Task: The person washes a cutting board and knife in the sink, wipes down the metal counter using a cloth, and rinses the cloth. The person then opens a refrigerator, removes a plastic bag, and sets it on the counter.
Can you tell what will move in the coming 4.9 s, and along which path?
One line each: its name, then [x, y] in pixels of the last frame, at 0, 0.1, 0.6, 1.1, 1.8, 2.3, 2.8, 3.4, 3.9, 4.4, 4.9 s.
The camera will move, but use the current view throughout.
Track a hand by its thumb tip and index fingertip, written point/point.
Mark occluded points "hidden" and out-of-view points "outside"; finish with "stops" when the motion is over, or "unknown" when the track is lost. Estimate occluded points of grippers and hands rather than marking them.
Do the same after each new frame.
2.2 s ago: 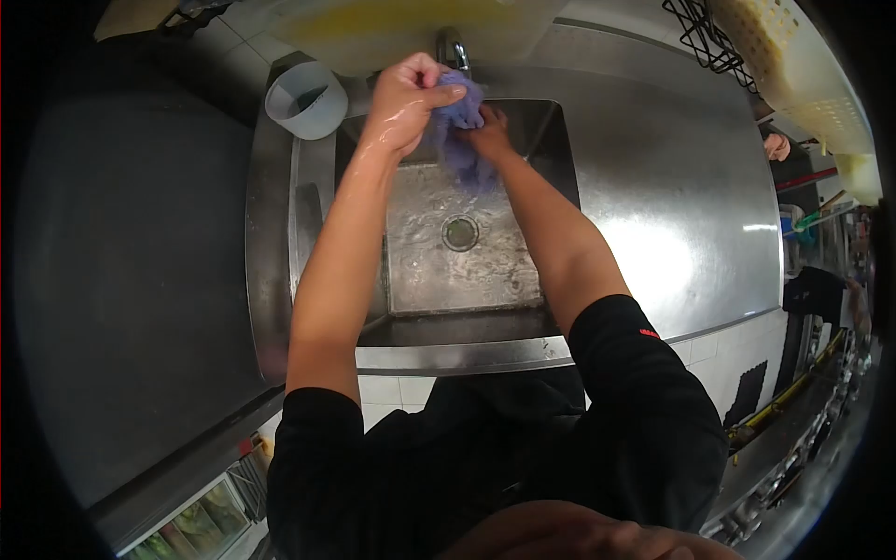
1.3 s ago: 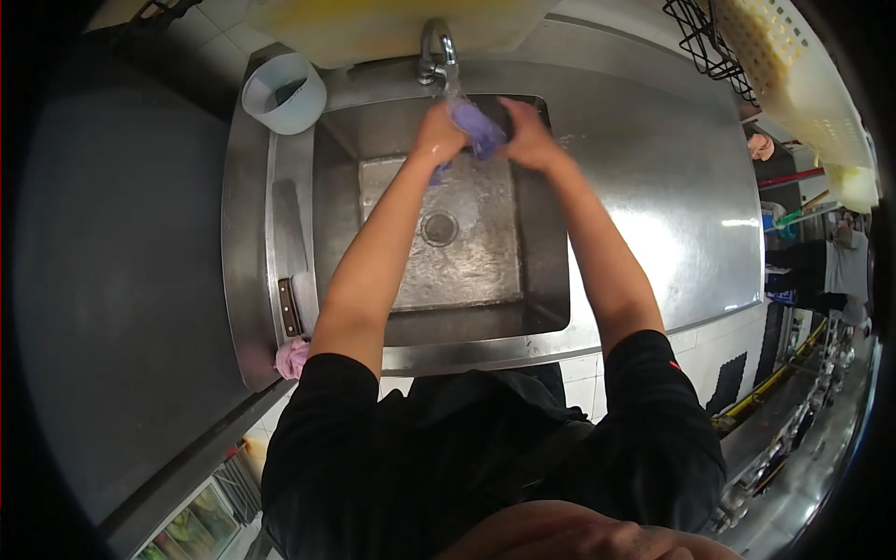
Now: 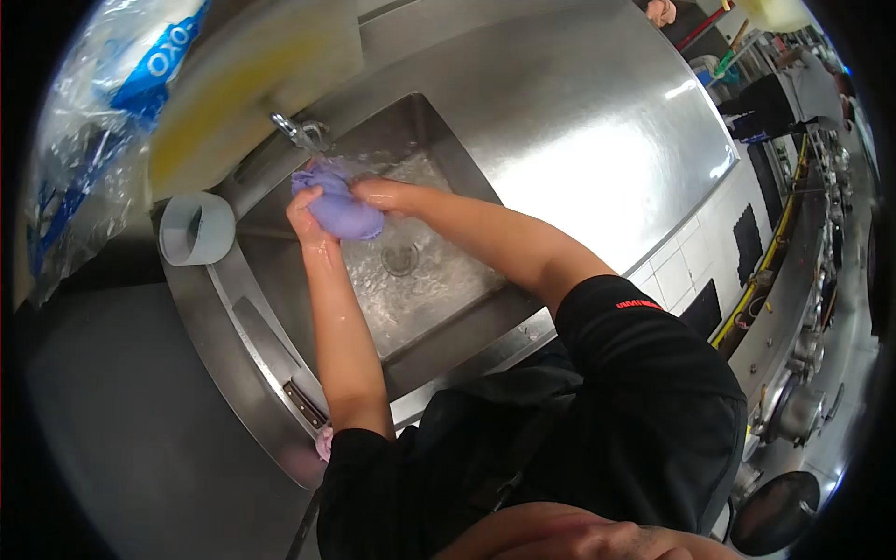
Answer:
purple cloth: [337, 204] [341, 204] [346, 220] [368, 251] [492, 321] [430, 307] [433, 301] [743, 139] [700, 131] [693, 98] [702, 113]
left hand: [316, 184]/[318, 163] [312, 183]/[317, 165] [321, 196]/[345, 175] [367, 254]/[360, 245] [489, 315]/[493, 309] [478, 329]/[482, 324] [393, 289]/[391, 260] [752, 113]/[752, 102] [668, 84]/[647, 63] [666, 73]/[647, 50] [648, 58]/[633, 38]
right hand: [346, 208]/[339, 210] [347, 176]/[343, 158] [375, 226]/[346, 237] [371, 219]/[367, 228] [421, 321]/[424, 319] [417, 316]/[418, 308] [468, 296]/[431, 262] [745, 148]/[741, 132] [724, 165]/[725, 151] [719, 109]/[716, 99] [750, 146]/[749, 135]

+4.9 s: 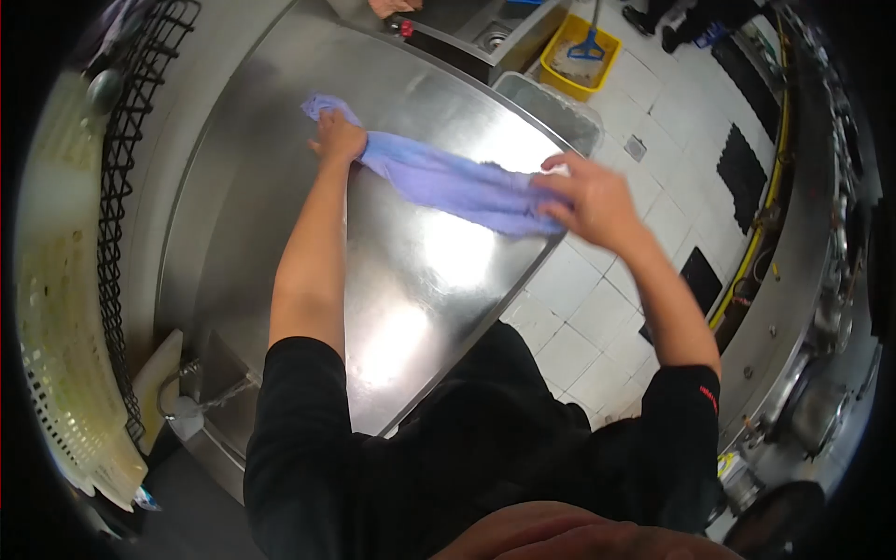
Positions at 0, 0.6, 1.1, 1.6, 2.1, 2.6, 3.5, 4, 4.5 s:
purple cloth: [445, 182] [471, 111] [402, 218] [350, 312] [282, 386] [274, 448] [240, 479] [271, 478] [229, 455]
left hand: [360, 127]/[334, 110] [411, 14]/[370, 11] unknown
right hand: [550, 211]/[543, 187] [546, 168]/[542, 136] unknown

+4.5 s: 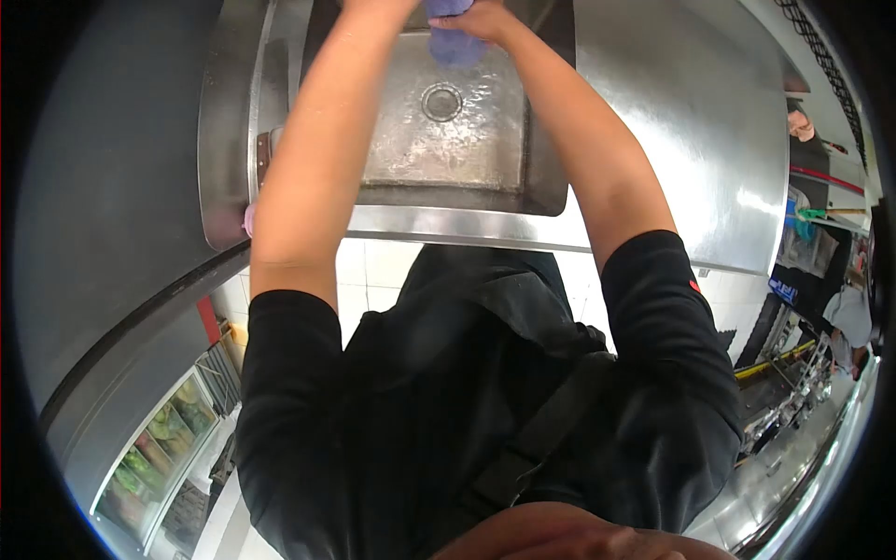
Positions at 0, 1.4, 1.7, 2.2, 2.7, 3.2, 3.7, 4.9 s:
purple cloth: [454, 34] outside [465, 5] [423, 14] [438, 26] [424, 53] [444, 21] hidden
left hand: outside [446, 2]/outside outside outside [428, 15]/outside [404, 20]/[437, 9] [413, 15]/outside [518, 195]/[525, 189]
right hand: [444, 6]/outside outside [468, 15]/outside [432, 33]/[428, 2] [458, 9]/[433, 14] [429, 79]/[413, 33] [462, 26]/[470, 14] [444, 165]/[444, 153]

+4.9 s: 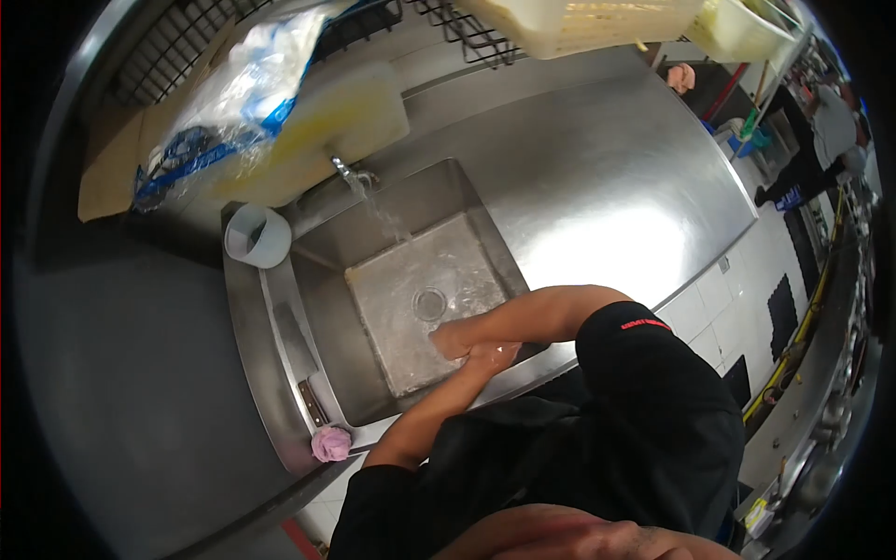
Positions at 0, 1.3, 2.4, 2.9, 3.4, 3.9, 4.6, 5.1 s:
purple cloth: hidden [757, 262] [796, 321] [809, 315] [837, 302] [825, 298] [830, 210] [710, 203]
left hand: [512, 347]/[514, 340] [764, 258]/[766, 240] [836, 295]/[831, 303] [820, 259]/[824, 236] [851, 237]/[854, 229] [840, 222]/[840, 221] [812, 107]/[810, 108] [673, 177]/[671, 169]
right hand: [448, 355]/[444, 346] [769, 283]/[772, 258] [796, 361]/[795, 354] [833, 342]/[833, 334] [854, 357]/[855, 348] [853, 338]/[854, 338] [865, 262]/[866, 254] [717, 278]/[713, 266]

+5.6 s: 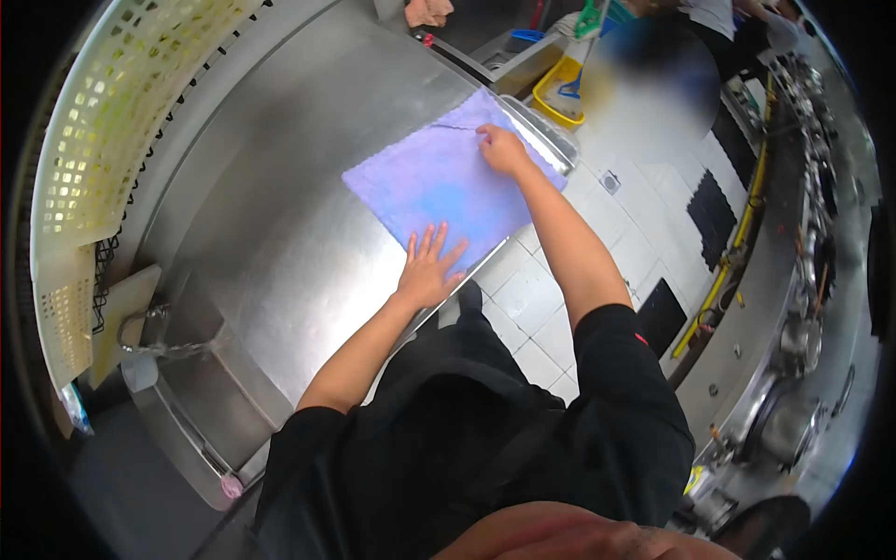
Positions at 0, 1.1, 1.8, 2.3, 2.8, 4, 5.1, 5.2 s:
white cutting board with yellow stain: [123, 319] [123, 319] [119, 317] [116, 319] [233, 334] [443, 183] stops
pink cloth: [231, 486] [231, 486] [231, 486] hidden hidden hidden [235, 458] [223, 432]
left hand: [462, 276]/[464, 242] [462, 244]/[448, 213] [101, 341]/[89, 337] [106, 348]/[94, 334] [175, 375]/[169, 371] [410, 217]/[399, 189] [217, 477]/[210, 476] [209, 453]/[200, 451]
right hand: [484, 146]/[478, 132] [464, 155]/[465, 129] [343, 245]/[331, 222] [297, 312]/[285, 287] [311, 323]/[308, 302] [496, 130]/[512, 109] [208, 473]/[204, 463] [199, 455]/[195, 446]

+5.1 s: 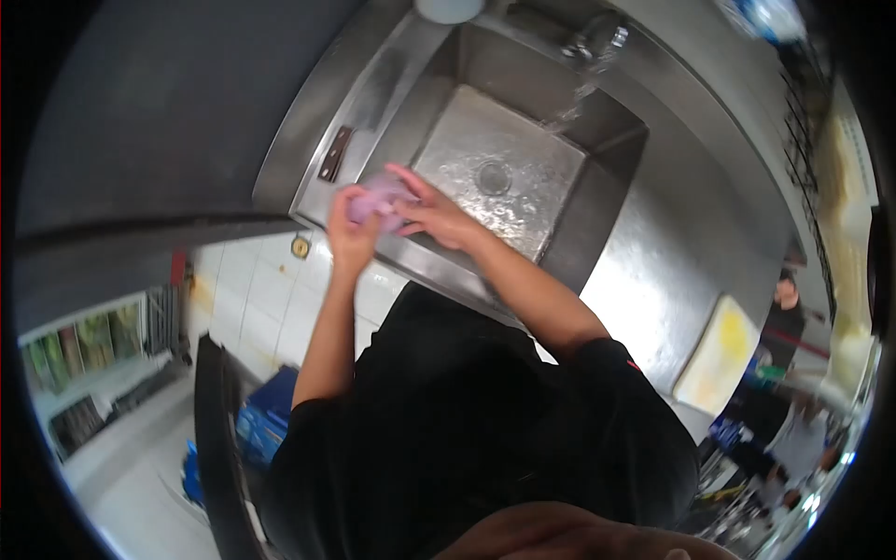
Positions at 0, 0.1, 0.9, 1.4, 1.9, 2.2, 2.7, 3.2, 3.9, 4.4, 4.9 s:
pink cloth: [381, 203] [428, 177] [495, 170] [455, 192] [634, 232] [736, 394] [749, 338] [714, 342] [698, 374] [615, 261] [643, 160]
left hand: [375, 210]/[363, 192] [436, 195]/[424, 168] [522, 189]/[521, 188] [489, 207]/[492, 203] [613, 256]/[607, 233] [629, 298]/[634, 264] [677, 360]/[698, 328] [673, 361]/[694, 326] [638, 269]/[641, 239] [525, 226]/[503, 202] [516, 154]/[513, 142]
right hand: [396, 202]/[392, 175] [424, 173]/[427, 154] [508, 224]/[521, 210] [468, 248]/[463, 235] [673, 272]/[676, 257] [740, 390]/[742, 388] [757, 347]/[758, 342] [727, 358]/[729, 351] [715, 384]/[722, 373] [641, 281]/[636, 282] [647, 160]/[649, 152]

